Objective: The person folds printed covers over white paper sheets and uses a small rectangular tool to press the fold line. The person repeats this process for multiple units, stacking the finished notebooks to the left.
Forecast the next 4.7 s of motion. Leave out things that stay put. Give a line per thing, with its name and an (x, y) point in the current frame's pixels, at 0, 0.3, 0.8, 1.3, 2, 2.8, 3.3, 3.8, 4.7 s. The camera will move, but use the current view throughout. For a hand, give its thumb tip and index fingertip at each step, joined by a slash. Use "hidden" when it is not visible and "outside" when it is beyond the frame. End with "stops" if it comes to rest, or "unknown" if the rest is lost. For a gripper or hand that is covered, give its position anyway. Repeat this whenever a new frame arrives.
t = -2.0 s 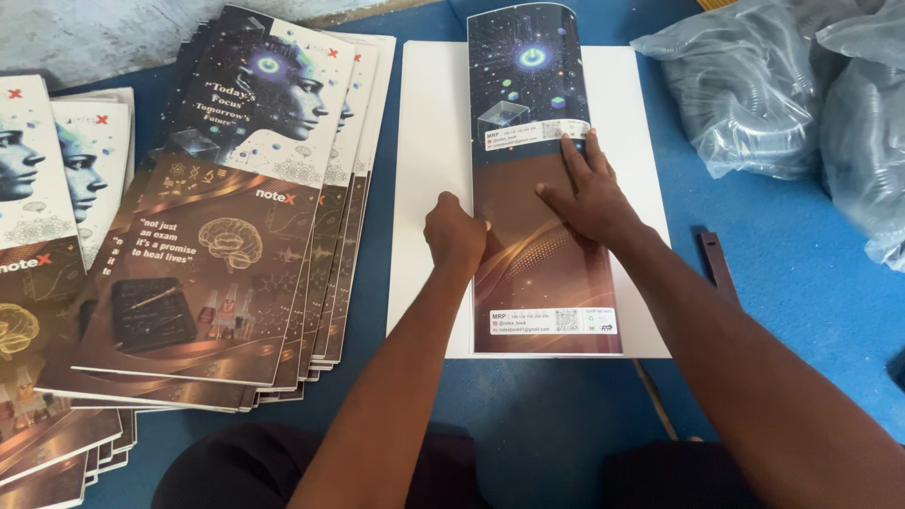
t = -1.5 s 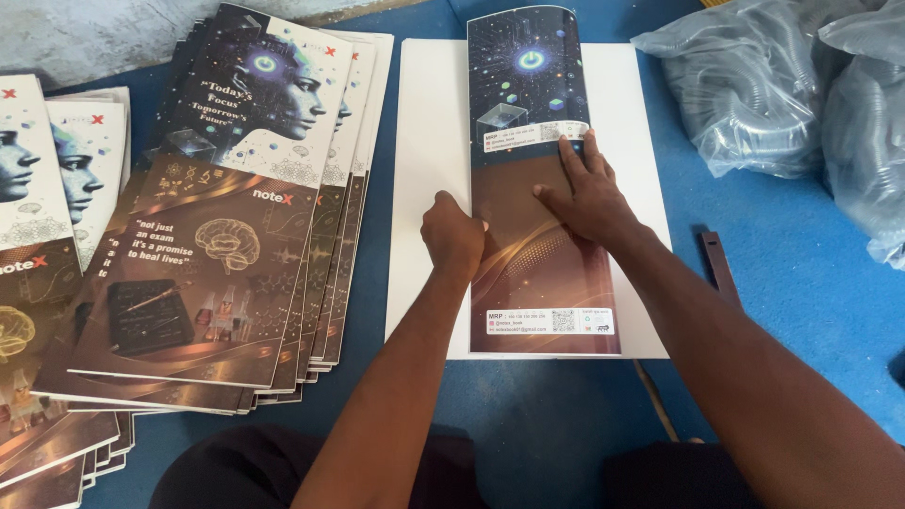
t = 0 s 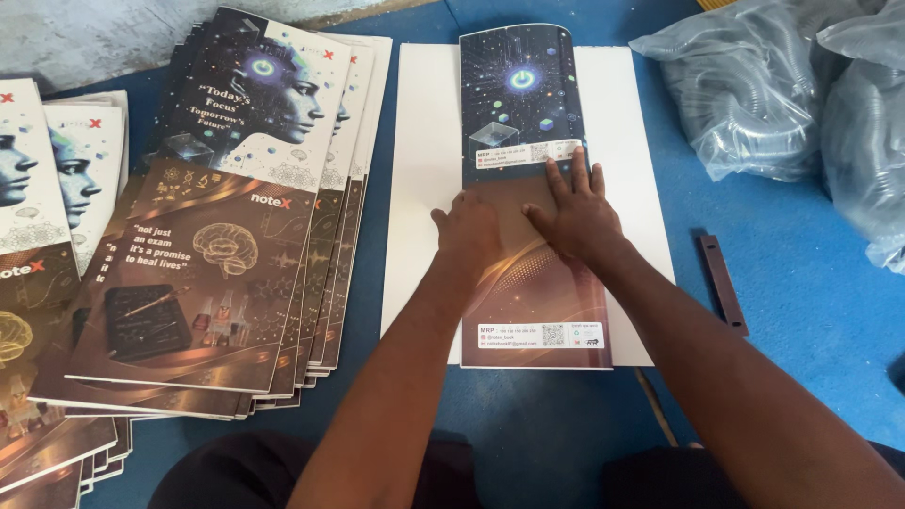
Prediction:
dark brown rectangular creasing tool: (723, 284) (723, 284) (723, 284) (723, 284) (723, 284) (723, 284) (725, 249) (621, 201) (580, 180)
left hand: (515, 243)/(487, 211) (484, 225)/(487, 210) (501, 218)/(506, 205) (516, 272)/(506, 188) (506, 270)/(494, 187) (501, 273)/(491, 186) stops
right hand: (526, 211)/(551, 160) (525, 211)/(552, 162) (527, 214)/(554, 169) (526, 214)/(553, 170) (619, 223)/(628, 200) (714, 294)/(726, 284) (709, 262)/(720, 261) (608, 233)/(598, 198) (597, 205)/(569, 193)

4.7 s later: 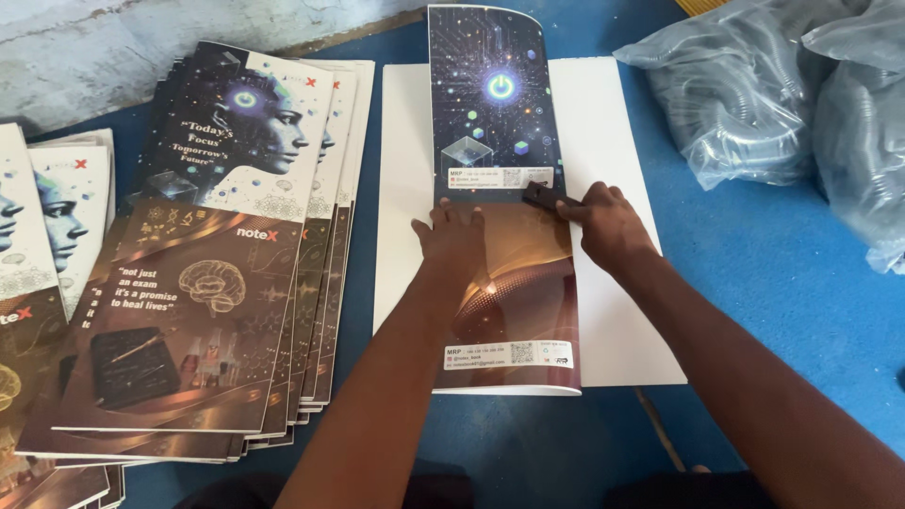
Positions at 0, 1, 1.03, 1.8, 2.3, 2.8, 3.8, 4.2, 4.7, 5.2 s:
dark brown rectangular creasing tool: (557, 204) (557, 136) (558, 134) (556, 102) (549, 78) (546, 64) (544, 98) (548, 128) (546, 153) (542, 165)
right hand: (586, 218)/(557, 206) (578, 161)/(556, 149) (578, 160)/(556, 147) (567, 128)/(558, 122) (562, 103)/(563, 104) (565, 100)/(556, 87) (581, 130)/(553, 111) (580, 153)/(557, 138) (577, 179)/(556, 163) (579, 185)/(549, 170)

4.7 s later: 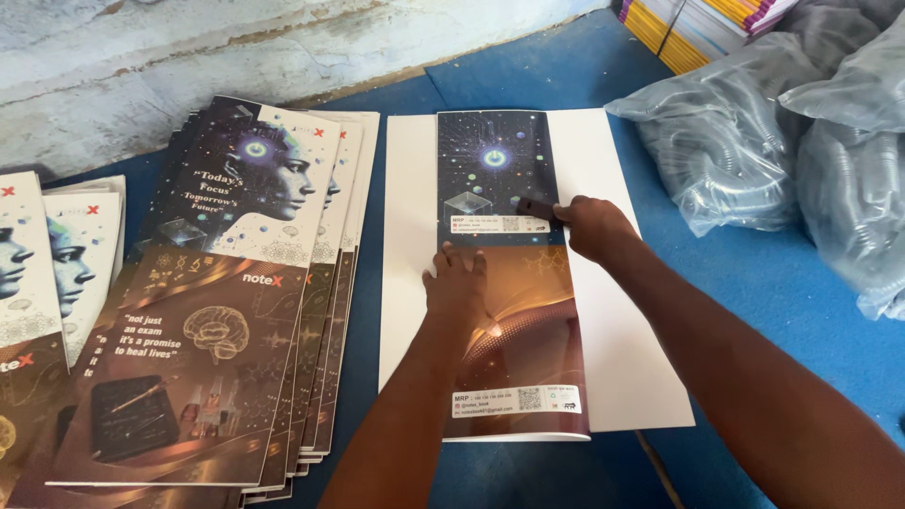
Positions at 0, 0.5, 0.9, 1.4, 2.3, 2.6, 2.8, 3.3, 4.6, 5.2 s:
dark brown rectangular creasing tool: (549, 212) (545, 224) (541, 237) (551, 267) (562, 323) (569, 339) (574, 358) (587, 388) (596, 439) (652, 346)
right hand: (579, 228)/(558, 211) (581, 234)/(551, 218) (575, 243)/(548, 228) (578, 266)/(554, 252) (586, 304)/(559, 293) (589, 324)/(563, 314) (588, 333)/(569, 329) (587, 361)/(573, 358) (605, 410)/(577, 400) (643, 356)/(632, 321)

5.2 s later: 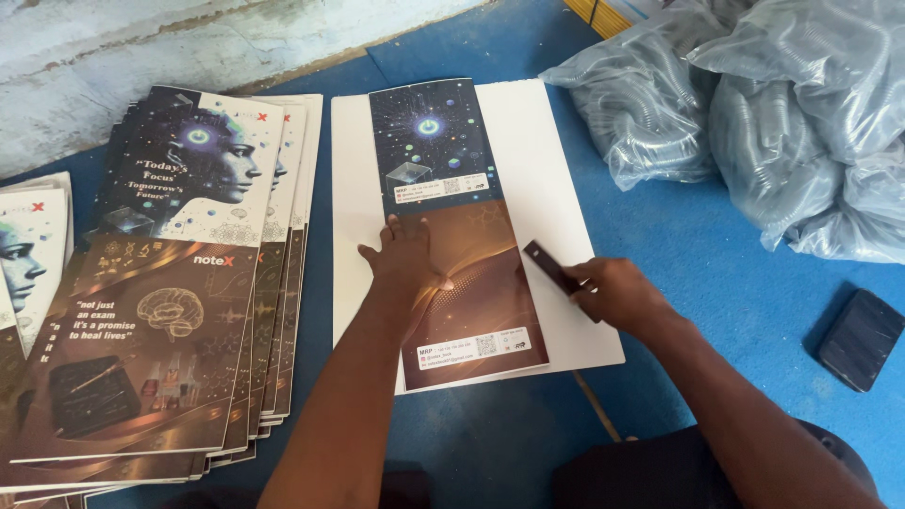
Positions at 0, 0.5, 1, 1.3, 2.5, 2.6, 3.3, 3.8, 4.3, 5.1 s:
printed notebook cover: (447, 216) (447, 216) (449, 217) (448, 217) (445, 210) (444, 204) (424, 209) (396, 204) (331, 216) (207, 232)
dark brown rectangular creasing tool: (557, 271) (626, 256) (633, 264) (637, 279) stops
left hand: (450, 294)/(422, 219) (451, 294)/(423, 220) (451, 294)/(423, 220) (449, 294)/(423, 222) (510, 246)/(471, 235) (520, 240)/(466, 224) (479, 228)/(469, 251) (420, 227)/(412, 226) (301, 195)/(293, 198) (135, 261)/(157, 234)
right hand: (576, 299)/(566, 270) (626, 276)/(631, 254) (609, 269)/(621, 257) (563, 279)/(581, 257) (507, 291)/(507, 262) (503, 290)/(501, 259) (511, 270)/(507, 256) (505, 280)/(511, 267) (502, 285)/(510, 269) (498, 289)/(512, 272)

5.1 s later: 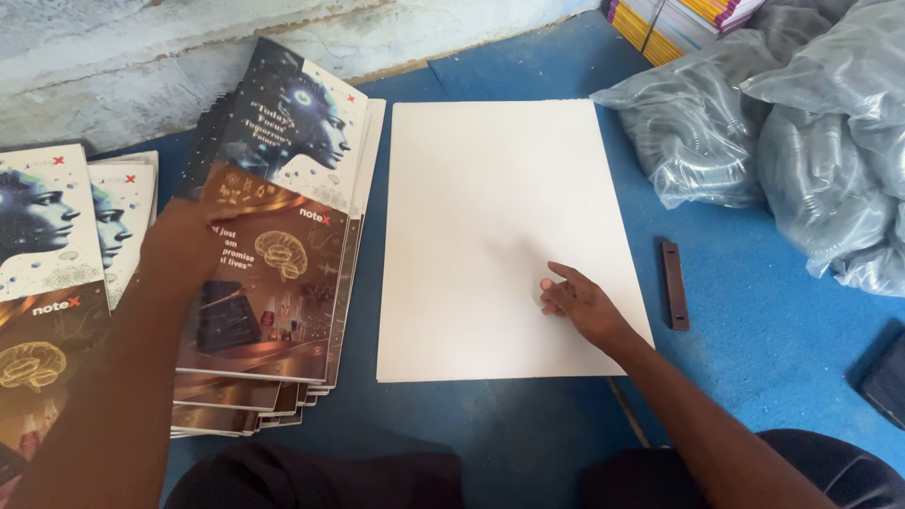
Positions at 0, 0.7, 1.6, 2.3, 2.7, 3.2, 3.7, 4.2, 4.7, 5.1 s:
printed notebook cover: (279, 206) (257, 226) (272, 211) stops
printed notebook cover: (502, 232) (502, 232) (502, 232) (507, 230) (505, 228) (505, 227) (507, 223) (518, 230) (536, 227) (558, 224)
left hand: (216, 227)/(236, 205) (235, 277)/(219, 256) (328, 269)/(336, 247) (398, 297)/(375, 282) (392, 291)/(384, 278) (392, 287)/(379, 272) (390, 282)/(386, 276) (404, 291)/(396, 272) (418, 286)/(407, 257) (449, 279)/(436, 247)
right hand: (542, 281)/(552, 269) (542, 282)/(554, 268) (542, 281)/(554, 266) (609, 284)/(645, 283) (610, 286)/(641, 287) (614, 283)/(639, 292) (620, 274)/(647, 279) (636, 265)/(651, 260) (657, 235)/(670, 239) (678, 219)/(683, 221)

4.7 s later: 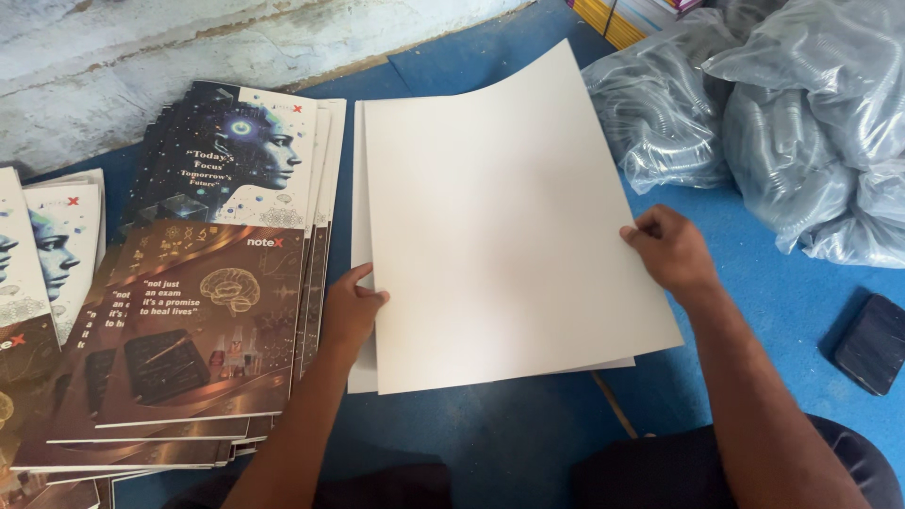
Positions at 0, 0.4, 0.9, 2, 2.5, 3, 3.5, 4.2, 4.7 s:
printed notebook cover: (502, 229) (524, 225) (537, 225) (529, 220) (505, 202) (498, 194) (494, 197) (483, 207) (481, 209)
left hand: (386, 297)/(373, 267) (417, 288)/(402, 255) (436, 284)/(420, 254) (438, 276)/(450, 257) (457, 219)/(458, 243) (457, 222)/(450, 237) (448, 225)/(440, 240) (436, 238)/(413, 237) (430, 243)/(413, 239)
right hand: (622, 230)/(635, 234) (641, 214)/(647, 215) (633, 187)/(634, 196) (503, 266)/(537, 234) (456, 287)/(482, 260) (484, 252)/(485, 238) (510, 207)/(528, 172) (488, 220)/(510, 180) (484, 225)/(506, 182)

